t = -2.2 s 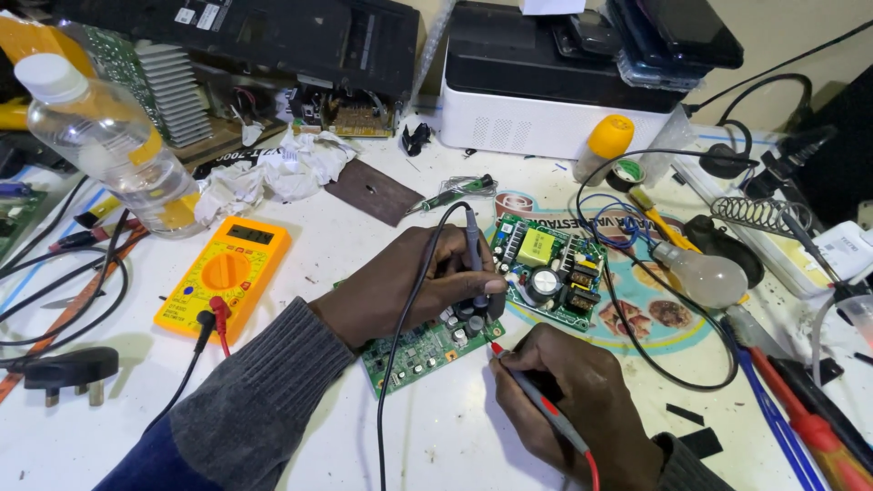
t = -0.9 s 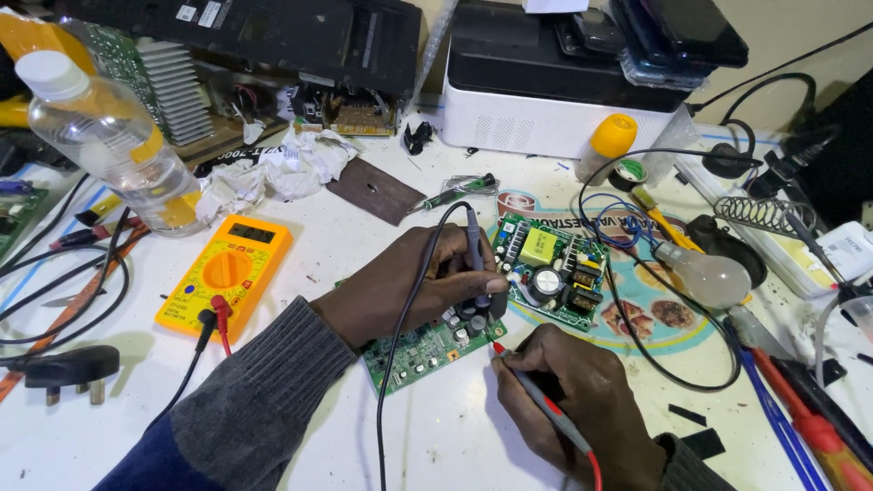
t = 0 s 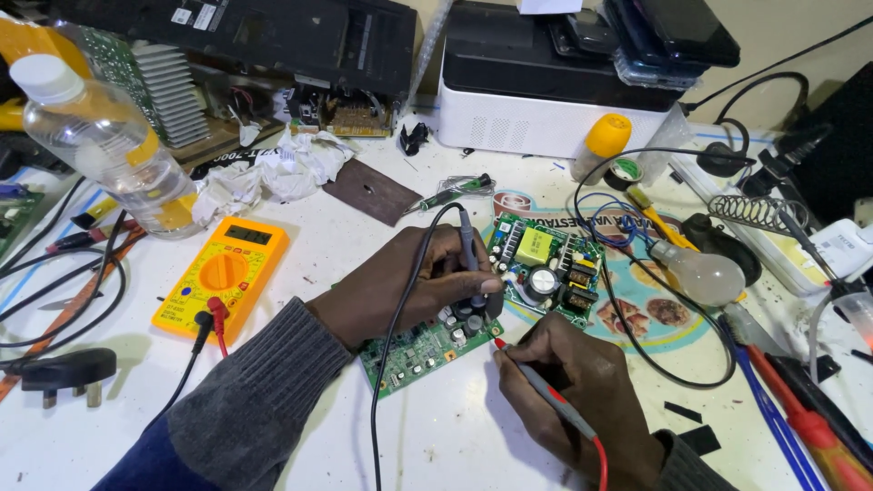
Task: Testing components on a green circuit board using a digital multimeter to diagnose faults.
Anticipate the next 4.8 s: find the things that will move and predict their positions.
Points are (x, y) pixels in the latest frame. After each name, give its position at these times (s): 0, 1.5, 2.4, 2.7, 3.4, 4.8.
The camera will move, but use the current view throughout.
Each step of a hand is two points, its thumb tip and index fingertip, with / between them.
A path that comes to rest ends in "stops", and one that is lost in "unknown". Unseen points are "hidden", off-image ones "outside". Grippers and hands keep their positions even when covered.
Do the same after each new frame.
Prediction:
grey probe with black lead: (469, 255) (471, 255) (467, 255) (466, 255) (467, 256) (331, 179)
grey probe with red lead: (547, 390) (544, 393) (549, 398) (540, 397) (541, 400) (539, 417)
left hand: (499, 280)/(483, 287) (501, 282)/(486, 288) (495, 283)/(482, 287) (495, 282)/(483, 287) (496, 283)/(482, 286) (358, 166)/(368, 194)
right hand: (500, 360)/(522, 364) (498, 363)/(523, 368) (500, 366)/(522, 368) (495, 367)/(515, 373) (496, 366)/(521, 379) (509, 392)/(513, 414)

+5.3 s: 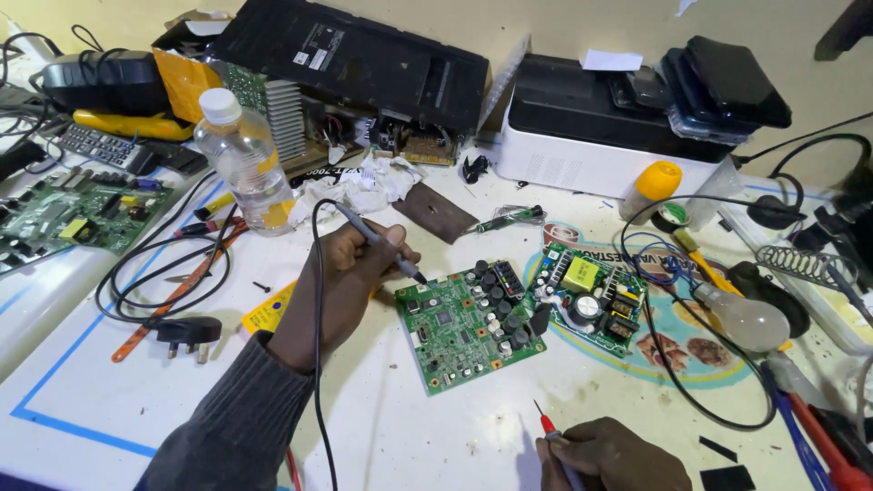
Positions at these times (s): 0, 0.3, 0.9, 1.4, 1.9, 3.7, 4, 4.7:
square green circuit board: (467, 327) (467, 327) (466, 330) (469, 335) (475, 319) (527, 426) (530, 435) (535, 411)
grey probe with black lead: (381, 244) (391, 238) (394, 290) (380, 289) (394, 282) hidden hidden (404, 442)
grey probe with red lead: (562, 457) (562, 465) (562, 469) (560, 473) (567, 465) (711, 468) (687, 467) outside
yellow digital multimeter: (276, 311) (271, 312) (296, 303) (303, 308) stops
left hand: (399, 229)/(409, 251) (416, 230)/(414, 256) (419, 306)/(379, 323) (413, 298)/(377, 314) (427, 288)/(408, 278) unknown
right hand: (544, 430)/(545, 464) (548, 451)/(540, 447) (542, 453)/(533, 451) (535, 439)/(541, 454) (551, 439)/(533, 442) (659, 410)/(675, 410) (628, 417)/(648, 410) outside/(594, 440)

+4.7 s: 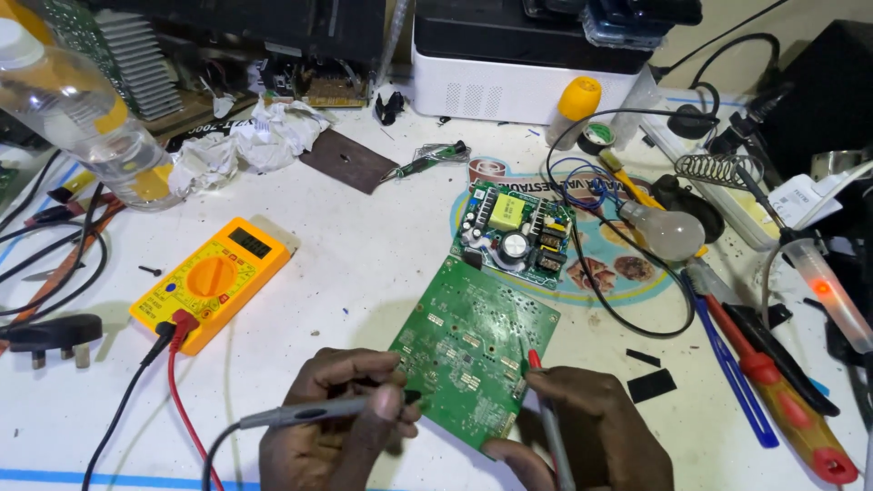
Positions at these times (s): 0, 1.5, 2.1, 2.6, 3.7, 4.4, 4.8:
square green circuit board: (472, 352) (414, 307) (413, 305) (410, 291) stops
grey probe with black lead: (327, 409) (364, 388) (375, 382) (379, 353) (384, 344) (388, 326) (392, 323)
grey probe with red lead: (550, 420) (537, 321) (536, 325) (527, 308) (525, 311) (535, 372) (531, 388)
left hand: (391, 388)/(387, 358) (409, 373)/(422, 363) (416, 374)/(428, 367) (413, 347)/(422, 349) (418, 349)/(414, 341) (419, 339)/(415, 331) (422, 336)/(418, 334)
right hand: (483, 448)/(530, 371) (493, 334)/(486, 343) (495, 344)/(491, 332) (487, 317)/(480, 326) (479, 323)/(469, 341) (468, 356)/(476, 344) (466, 366)/(483, 357)

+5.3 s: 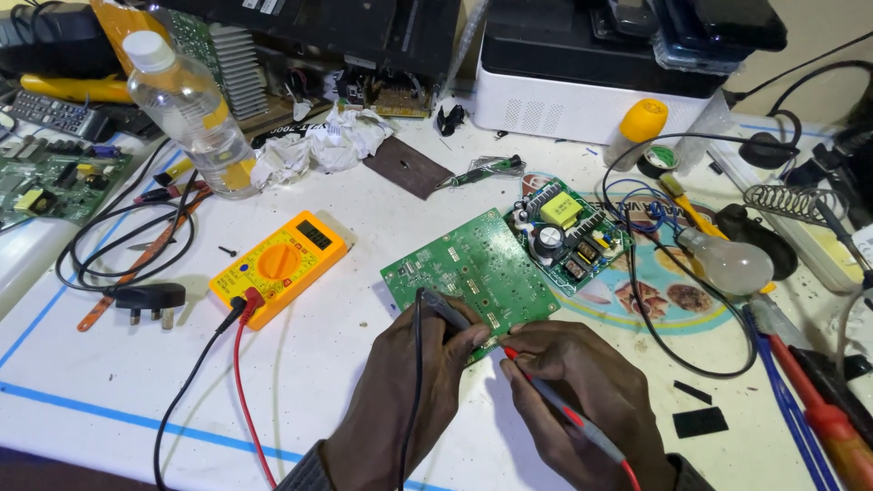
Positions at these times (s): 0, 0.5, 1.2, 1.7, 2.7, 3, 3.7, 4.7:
square green circuit board: (469, 288) (473, 272) (474, 263) (472, 262) (468, 233) (466, 228) (466, 224) (471, 220)
grey probe with black lead: (452, 315) (445, 283) (443, 273) (441, 270) (445, 222) (443, 216) (450, 224) (458, 234)
grey probe with red lead: (562, 406) (557, 378) (554, 366) (556, 363) (549, 316) stops
left hand: (478, 329)/(473, 327) (472, 303)/(462, 307) (472, 294)/(472, 295) (471, 293)/(466, 294) (470, 246)/(467, 239) (469, 236)/(469, 237) (472, 247)/(457, 253) (480, 253)/(472, 256)
right hand: (507, 367)/(524, 369) (506, 338)/(520, 341) (502, 325)/(519, 330) (496, 323)/(523, 333) (497, 281)/(516, 285) (497, 283)/(518, 283) (504, 288)/(515, 286) (499, 278)/(517, 282)

